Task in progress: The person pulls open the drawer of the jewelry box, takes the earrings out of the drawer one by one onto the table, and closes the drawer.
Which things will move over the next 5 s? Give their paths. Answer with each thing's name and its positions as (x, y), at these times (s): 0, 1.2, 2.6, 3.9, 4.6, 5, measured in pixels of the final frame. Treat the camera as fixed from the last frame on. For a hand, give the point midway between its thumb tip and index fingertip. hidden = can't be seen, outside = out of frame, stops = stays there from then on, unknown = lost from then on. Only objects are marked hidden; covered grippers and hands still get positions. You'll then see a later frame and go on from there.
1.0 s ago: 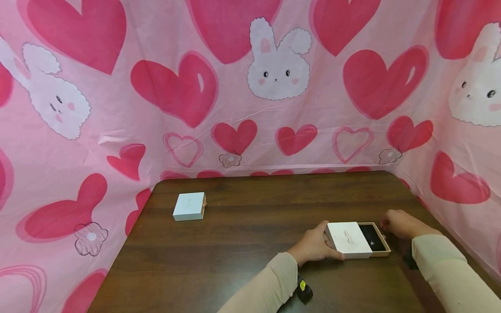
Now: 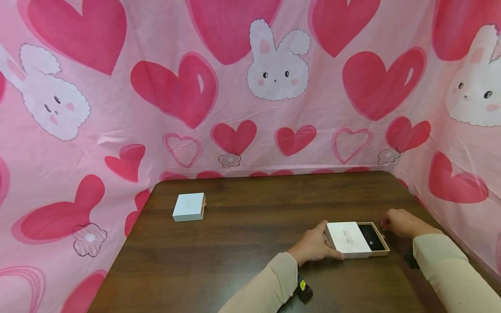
right hand: (389, 230) (390, 229) (389, 230) (386, 236) (382, 238) (381, 239)

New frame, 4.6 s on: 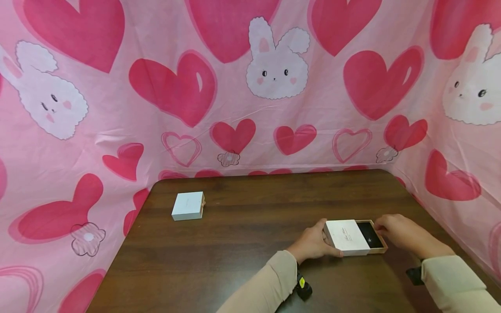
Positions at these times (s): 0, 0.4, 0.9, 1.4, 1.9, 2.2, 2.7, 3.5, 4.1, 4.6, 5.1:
right hand: (381, 236) (379, 237) (379, 239) (377, 240) (376, 241) (375, 243) stops

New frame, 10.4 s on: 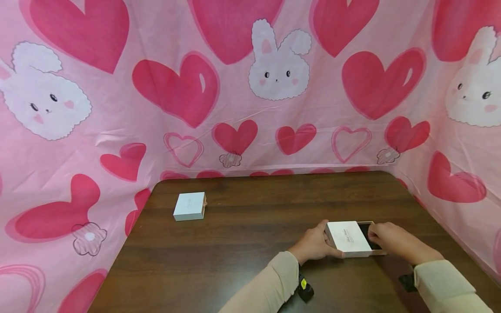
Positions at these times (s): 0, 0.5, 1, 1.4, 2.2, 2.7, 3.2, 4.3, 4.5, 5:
small silver earring: hidden hidden hidden (378, 236) (382, 236) (385, 237) (388, 237) (393, 238) stops
right hand: (375, 243) (378, 241) (381, 242) (383, 242) (387, 242) (391, 243) (394, 242) (399, 241) stops

